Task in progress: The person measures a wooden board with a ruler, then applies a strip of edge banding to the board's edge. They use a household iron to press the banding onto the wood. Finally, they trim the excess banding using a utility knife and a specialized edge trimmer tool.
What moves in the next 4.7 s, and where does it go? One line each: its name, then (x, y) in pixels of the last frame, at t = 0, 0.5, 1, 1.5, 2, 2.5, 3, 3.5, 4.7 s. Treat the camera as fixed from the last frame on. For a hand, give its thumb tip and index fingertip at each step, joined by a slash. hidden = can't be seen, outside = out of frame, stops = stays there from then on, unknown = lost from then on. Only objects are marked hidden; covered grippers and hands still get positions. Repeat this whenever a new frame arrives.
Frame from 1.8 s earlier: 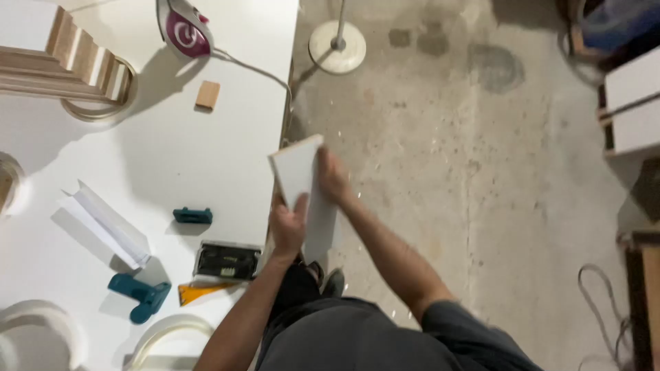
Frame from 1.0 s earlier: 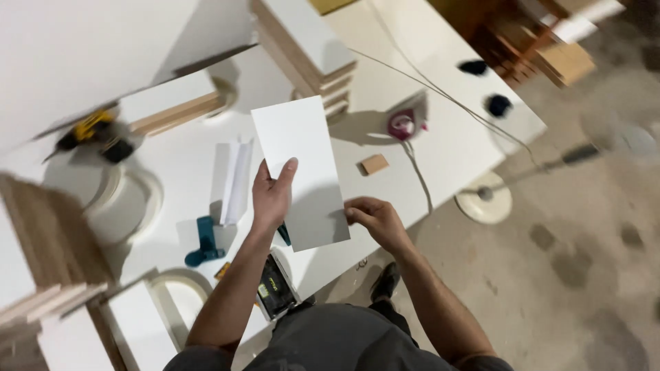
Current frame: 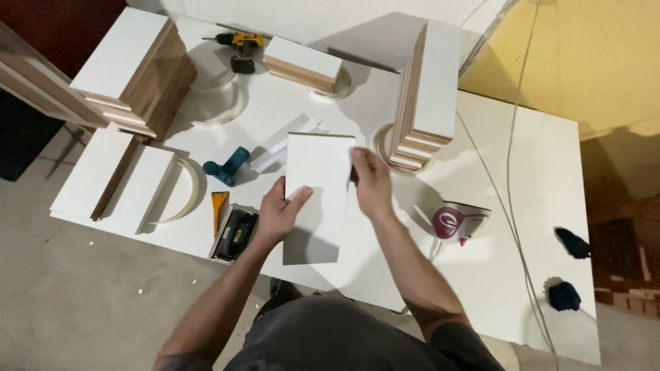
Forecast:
white laminated board: (318, 196) (229, 192) (150, 182) (144, 181) stops
white laminated board: (95, 173) (95, 173) (95, 173) (95, 173) (95, 173) (82, 163) (172, 199) (181, 332) (245, 175)
left hand: (312, 186)/(299, 192) (211, 178)/(209, 186) (182, 183)/(142, 162) (165, 189)/(141, 159) (154, 175)/(136, 163) (104, 174)/(62, 152) (196, 223)/(148, 200) (199, 317)/(145, 282) (195, 181)/(222, 171)
right hand: (357, 152)/(351, 153) (251, 223)/(252, 212) (203, 232)/(204, 236) (281, 236)/(279, 246) (297, 242)/(298, 249) (303, 235)/(303, 245) (182, 214)/(181, 214) (173, 310)/(176, 324) (298, 219)/(301, 201)

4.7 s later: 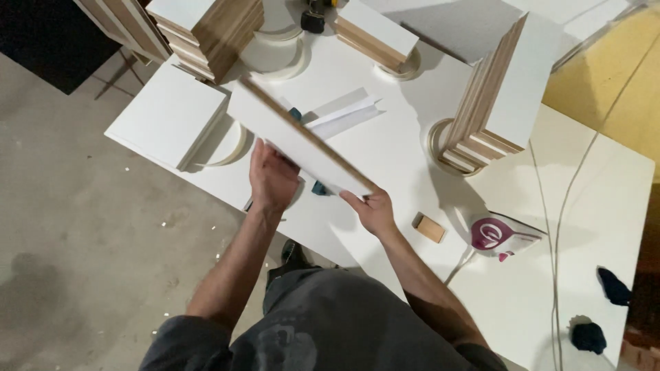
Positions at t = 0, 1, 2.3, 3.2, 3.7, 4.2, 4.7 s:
white laminated board: (301, 142) (305, 137) (361, 193) (361, 208) (367, 208) (389, 208) (388, 208)
left hand: (257, 137)/(283, 132) (306, 93)/(324, 86) (317, 200)/(312, 187) (319, 214)/(316, 202) (315, 209)/(316, 198) (321, 205)/(324, 192) (317, 204)/(320, 189)
right hand: (343, 198)/(349, 181) (366, 177)/(354, 163) (401, 200)/(408, 192) (400, 214)/(406, 199) (417, 218)/(420, 209) (447, 217)/(454, 213) (447, 214)/(454, 210)

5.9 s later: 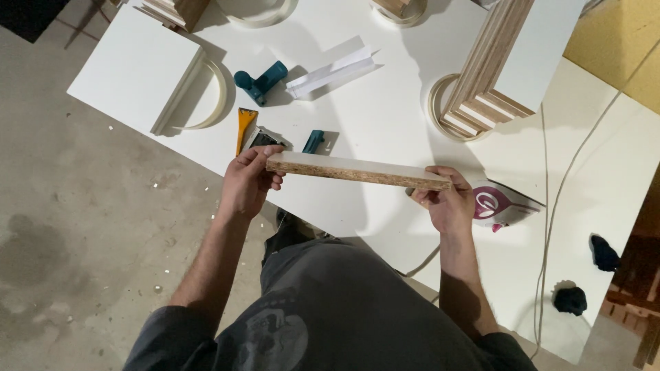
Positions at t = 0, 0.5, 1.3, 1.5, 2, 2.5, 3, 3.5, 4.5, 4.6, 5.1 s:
white edge banding strip: hidden hidden hidden hidden hidden (212, 93) (306, 151) (364, 208) (348, 171) stops
left hand: (269, 149)/(279, 149) (291, 163)/(281, 152) (302, 176)/(295, 167) (302, 174)/(300, 164) (237, 114)/(232, 113) (207, 102)/(212, 111) (289, 149)/(288, 139) (326, 218)/(322, 214) (302, 168)/(298, 162) stops
right hand: (445, 176)/(438, 171) (410, 174)/(431, 157) (391, 169)/(395, 157) (401, 171)/(406, 163) (386, 210)/(382, 216) (342, 191)/(338, 199) (363, 175)/(353, 176) (408, 196)/(410, 199) (397, 173)/(396, 172) stops

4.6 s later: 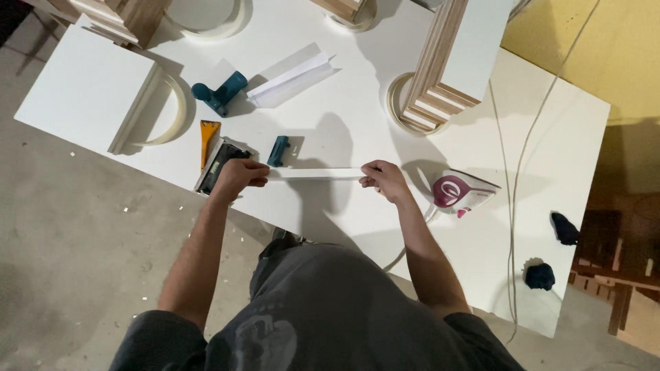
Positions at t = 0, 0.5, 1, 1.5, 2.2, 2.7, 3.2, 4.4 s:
folded white paper sheet: (292, 79) (292, 79) (297, 75) (307, 141) (312, 173) (325, 174) (319, 174) (328, 168)
left hand: (269, 172)/(266, 168) (268, 172)/(266, 168) (271, 112)/(268, 108) (256, 164)/(264, 160) (278, 172)/(269, 167) (309, 176)/(312, 178) (286, 174)/(294, 174) (323, 174)/(326, 176)
right hand: (362, 169)/(362, 169) (362, 169)/(362, 168) (362, 169)/(362, 168) (362, 168)/(362, 168) (360, 170)/(359, 168) (370, 165)/(369, 167) (358, 175)/(359, 175) (438, 205)/(465, 209)

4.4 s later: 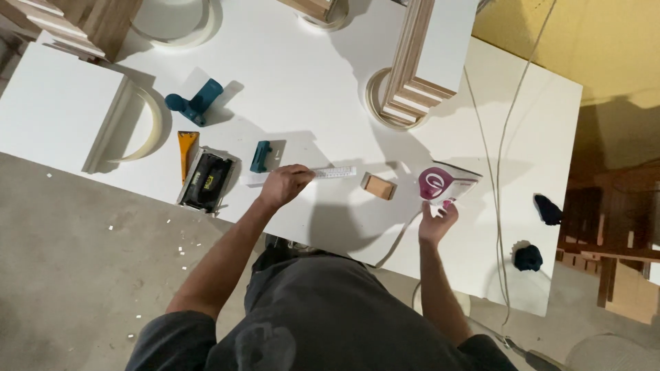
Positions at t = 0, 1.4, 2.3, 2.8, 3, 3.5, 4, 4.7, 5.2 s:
folded white paper sheet: (312, 173) (301, 183) (262, 189) (273, 189) stops
purple and white clothes iron: (445, 183) (346, 177) (282, 180) (281, 180) (307, 178) (361, 176) (311, 182) (279, 183) (247, 186)
left hand: (309, 179)/(312, 180) (291, 182)/(293, 180) (254, 190)/(244, 190) (254, 181)/(242, 183) (254, 180)/(242, 182) (252, 179)/(240, 180) (257, 191)/(249, 190) (248, 190)/(245, 192) (248, 199)/(244, 187)
right hand: (425, 199)/(452, 201) (338, 170)/(358, 162) (264, 179)/(289, 167) (263, 179)/(291, 167) (293, 176)/(318, 165) (350, 171)/(374, 162) (295, 178)/(320, 167) (260, 179)/(286, 168) (227, 184)/(253, 170)

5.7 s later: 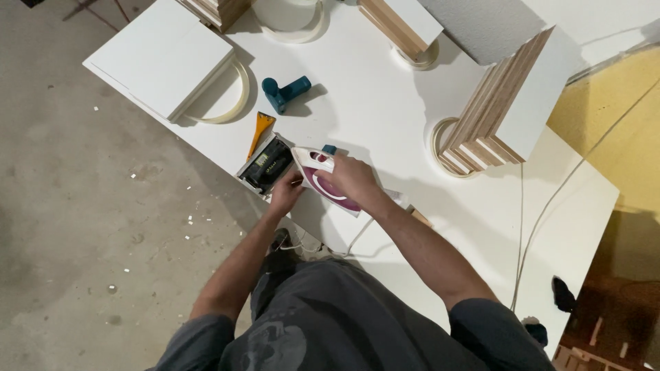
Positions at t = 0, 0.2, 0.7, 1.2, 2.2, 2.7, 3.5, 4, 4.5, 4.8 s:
folded white paper sheet: (390, 196) (390, 196) (390, 196) (390, 196) (390, 196) (367, 192) (374, 192) (379, 192) (361, 188) (353, 186)
purple and white clothes iron: (326, 179) (335, 181) (316, 177) (359, 187) (350, 182) (390, 193) (396, 195) (419, 202) (380, 190) (367, 185)
left hand: (308, 188)/(307, 174) (309, 184)/(308, 175) (309, 185)/(307, 175) (308, 184)/(308, 176) (304, 186)/(303, 185) (338, 185)/(331, 193) (341, 184)/(332, 191) (341, 184)/(331, 192) (331, 188)/(322, 189) (329, 184)/(319, 189)
right hand: (312, 170)/(336, 167) (323, 172)/(345, 169) (304, 170)/(326, 164) (348, 183)/(370, 179) (338, 177)/(359, 174) (382, 187)/(400, 184) (387, 191)/(404, 186) (413, 196)/(431, 194) (371, 184)/(389, 180) (359, 178)/(378, 174)

